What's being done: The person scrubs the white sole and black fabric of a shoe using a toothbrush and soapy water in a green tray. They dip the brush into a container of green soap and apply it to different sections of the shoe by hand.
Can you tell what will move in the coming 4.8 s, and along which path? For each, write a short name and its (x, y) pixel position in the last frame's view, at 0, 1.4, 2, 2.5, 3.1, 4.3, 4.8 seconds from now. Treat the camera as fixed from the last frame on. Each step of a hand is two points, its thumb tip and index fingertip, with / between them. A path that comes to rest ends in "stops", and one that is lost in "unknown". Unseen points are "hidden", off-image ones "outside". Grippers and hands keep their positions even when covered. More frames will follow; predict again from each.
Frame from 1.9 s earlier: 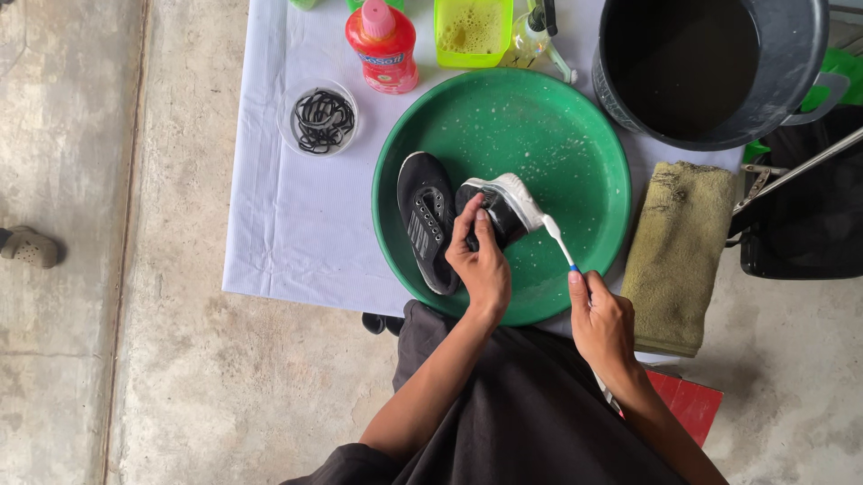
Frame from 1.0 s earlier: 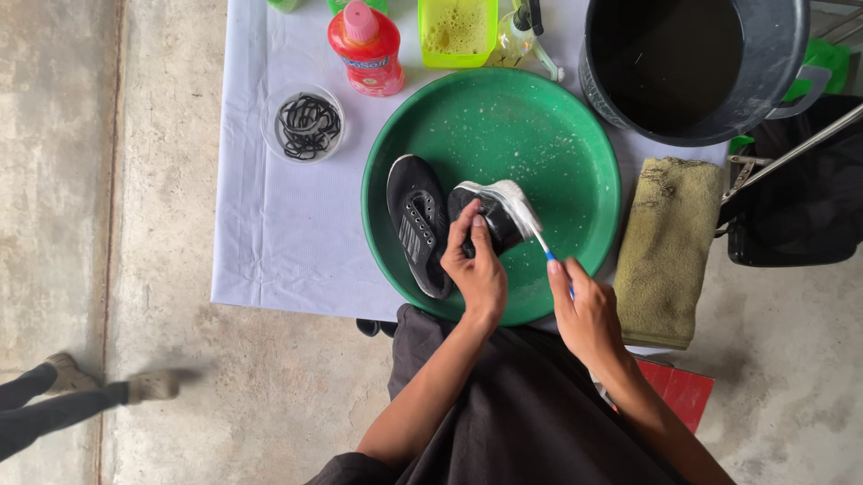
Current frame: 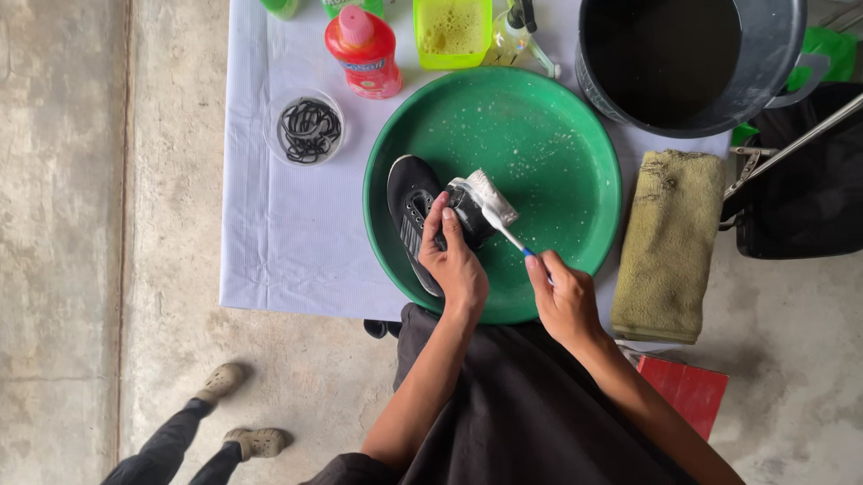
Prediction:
black sneaker with white sole: (476, 209) (463, 221) (448, 226) (453, 232) (459, 215) (460, 207) (459, 204)
white and blue toothbrush: (515, 241) (506, 250) (497, 252) (482, 248) (476, 230) (491, 245) (499, 237)
left hand: (446, 212)/(446, 195) (426, 219)/(427, 205) (406, 218)/(407, 218) (415, 218)/(414, 219) (403, 214)/(416, 210) (404, 209)/(407, 208) (396, 212)/(405, 214)
right hand: (536, 268)/(542, 281) (519, 264)/(529, 279) (510, 259)/(528, 275) (498, 255)/(533, 280) (494, 244)/(509, 273) (506, 250)/(527, 262) (515, 247)/(531, 259)

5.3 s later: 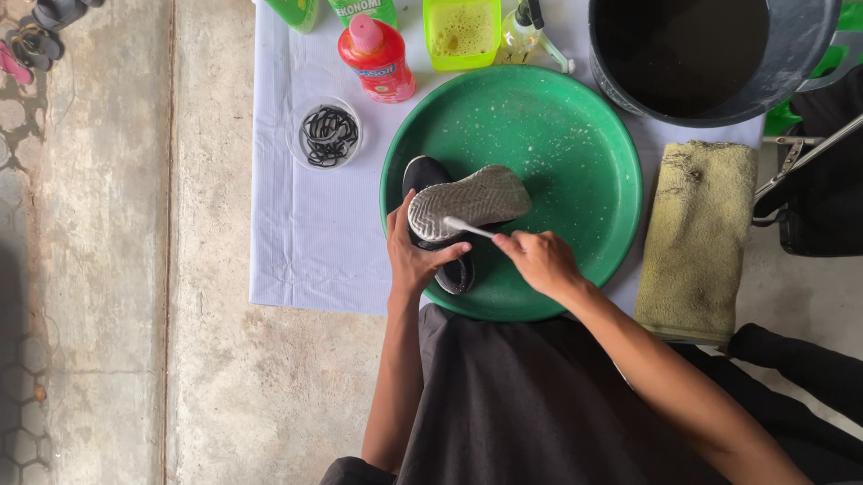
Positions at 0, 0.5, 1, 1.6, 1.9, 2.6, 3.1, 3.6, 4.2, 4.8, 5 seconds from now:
black sneaker with white sole: (468, 205) (473, 214) (482, 212) (484, 211) (487, 211) (490, 211) (490, 212) (490, 213) (488, 213) (496, 219) (486, 217)
white and blue toothbrush: (479, 230) (475, 239) (476, 236) (506, 225) (482, 244) (515, 221) (515, 228) (519, 228) (512, 226) (504, 241) (485, 241)
left hand: (468, 248)/(411, 198) (466, 252)/(427, 209) (472, 253)/(437, 208) (474, 254)/(440, 210) (475, 254)/(440, 210) (477, 254)/(444, 210) (477, 255)/(444, 210) (478, 256)/(443, 211) (477, 257)/(443, 212) (481, 263)/(448, 219) (473, 259)/(443, 214)
right hand: (498, 238)/(519, 257) (495, 240)/(524, 256) (492, 237)/(520, 251) (517, 231)/(546, 249) (500, 243)/(527, 256) (524, 231)/(549, 256) (525, 236)/(554, 265) (530, 231)/(558, 251) (525, 231)/(554, 248) (513, 238)/(543, 255) (500, 243)/(527, 259)

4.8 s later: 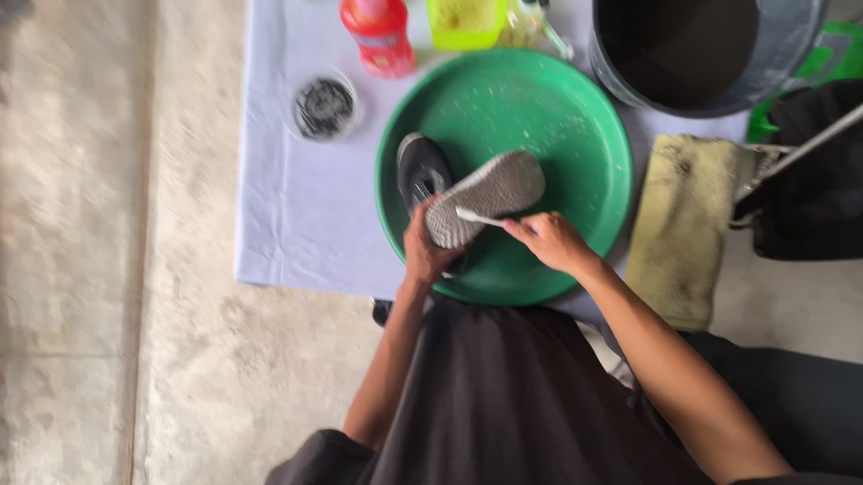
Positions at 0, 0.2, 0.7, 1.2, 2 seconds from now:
white and blue toothbrush: (489, 221) (471, 220) (486, 203) (491, 207) (505, 199)
right hand: (499, 218)/(526, 237) (486, 222)/(511, 240) (498, 209)/(526, 231) (504, 214)/(522, 237) (515, 209)/(541, 239)

